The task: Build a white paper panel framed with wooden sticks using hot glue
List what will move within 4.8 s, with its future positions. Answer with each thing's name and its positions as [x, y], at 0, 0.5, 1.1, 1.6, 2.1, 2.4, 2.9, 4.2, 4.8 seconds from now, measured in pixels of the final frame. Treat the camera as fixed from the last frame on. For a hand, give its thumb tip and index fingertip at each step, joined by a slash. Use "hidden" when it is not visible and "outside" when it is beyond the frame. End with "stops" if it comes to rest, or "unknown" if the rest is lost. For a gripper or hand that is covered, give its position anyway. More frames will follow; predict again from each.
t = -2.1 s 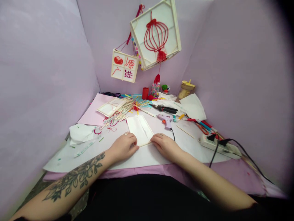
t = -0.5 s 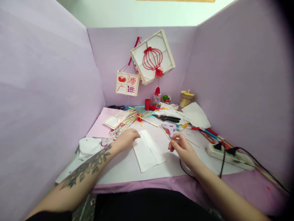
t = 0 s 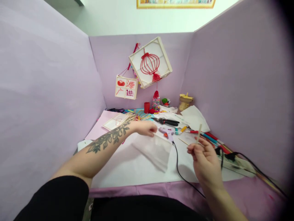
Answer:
white paper sheet: [154, 149] [157, 120] [147, 146] stops
short wooden stick: [198, 137] [178, 137] [159, 136] [159, 144] [155, 150] [154, 151] [146, 161] [147, 162] [157, 144]
left hand: [151, 136]/[153, 136] [153, 114]/[148, 114] [145, 149]/[146, 149] [138, 152]/[139, 153] [138, 153]/[139, 153] [138, 153]/[139, 153] [138, 153]/[138, 153] [139, 161]/[139, 152] [133, 143]/[135, 141]

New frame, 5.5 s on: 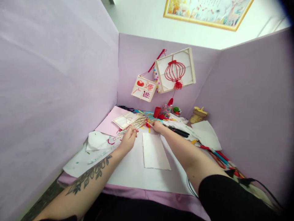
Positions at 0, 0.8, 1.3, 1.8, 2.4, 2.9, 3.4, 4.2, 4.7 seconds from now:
short wooden stick: [132, 131] hidden hidden hidden hidden hidden hidden [157, 140] [159, 139]
long wooden chopstick: [149, 124] [150, 127] [143, 120] [144, 121] [147, 124] [154, 128] [162, 124] [165, 133] [162, 136]
clear chopstick wrapper: [149, 124] [150, 127] [144, 118] [145, 119] [147, 125] [151, 132] [150, 137] hidden hidden
left hand: [136, 131]/[138, 133] [144, 140]/[140, 146] [142, 134]/[141, 140] [143, 135]/[142, 141] [142, 138]/[139, 145] [143, 143]/[141, 149] [142, 144]/[140, 150] [162, 140]/[162, 151] [158, 143]/[157, 149]
right hand: [155, 127]/[154, 127] [155, 107]/[155, 110] unknown

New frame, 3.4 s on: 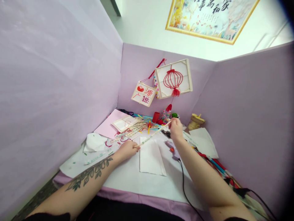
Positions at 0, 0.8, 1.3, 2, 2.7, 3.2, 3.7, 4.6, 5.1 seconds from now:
short wooden stick: hidden [153, 143] [155, 142] [142, 132] [151, 144] [143, 134] stops
long wooden chopstick: [160, 129] [161, 137] [158, 140] [143, 128] [154, 141] [145, 131] stops
left hand: [139, 147]/[137, 153] [157, 144]/[158, 155] [154, 146]/[153, 153] [143, 141]/[144, 140] [150, 151]/[151, 154] [143, 145]/[145, 144] [143, 145]/[144, 145] [143, 144]/[144, 146] [144, 142]/[144, 145]
right hand: [175, 117]/[172, 120] [165, 137]/[157, 137] [154, 144]/[154, 144] [161, 139]/[160, 139] [153, 145]/[153, 146] [151, 143]/[149, 139] [151, 146]/[148, 145] [143, 136]/[144, 139] [142, 136]/[144, 140]

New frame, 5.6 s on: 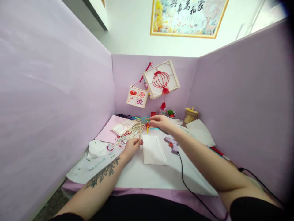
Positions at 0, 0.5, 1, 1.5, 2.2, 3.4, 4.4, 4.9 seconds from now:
black pruning shears: [171, 132] [169, 131] [169, 128] [180, 107] [162, 138] [155, 140] stops
right hand: [151, 123]/[149, 122] [176, 134]/[177, 134] [174, 129]/[176, 130] [180, 116]/[181, 120] [171, 147]/[165, 145] [169, 146]/[161, 144] [169, 146]/[161, 145] [166, 145]/[161, 144]

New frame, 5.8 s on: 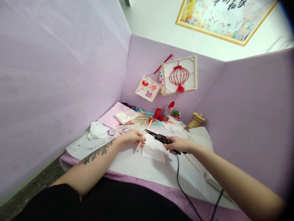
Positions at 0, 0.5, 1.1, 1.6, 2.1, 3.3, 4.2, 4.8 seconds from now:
short wooden stick: [140, 142] [138, 135] [130, 123] [129, 123] [130, 122] [133, 125] [138, 123] [138, 123]
long wooden chopstick: [143, 138] [139, 133] [130, 122] [129, 121] [130, 121] [133, 124] [139, 122] [139, 122]
black pruning shears: [161, 138] [157, 135] [179, 132] [181, 136] [181, 136] [180, 120] [149, 109] [148, 109]
left hand: [147, 140]/[145, 142] [145, 133]/[142, 135] [132, 123]/[133, 124] [132, 121]/[133, 123] [132, 119]/[133, 122] [138, 125]/[137, 127] [142, 123]/[140, 126] [142, 124]/[140, 126]
right hand: [164, 147]/[165, 147] [160, 142]/[163, 142] [179, 134]/[183, 135] [141, 133]/[141, 132] [149, 125]/[146, 123] [176, 123]/[177, 127] [144, 107]/[145, 107] [145, 104]/[144, 106]

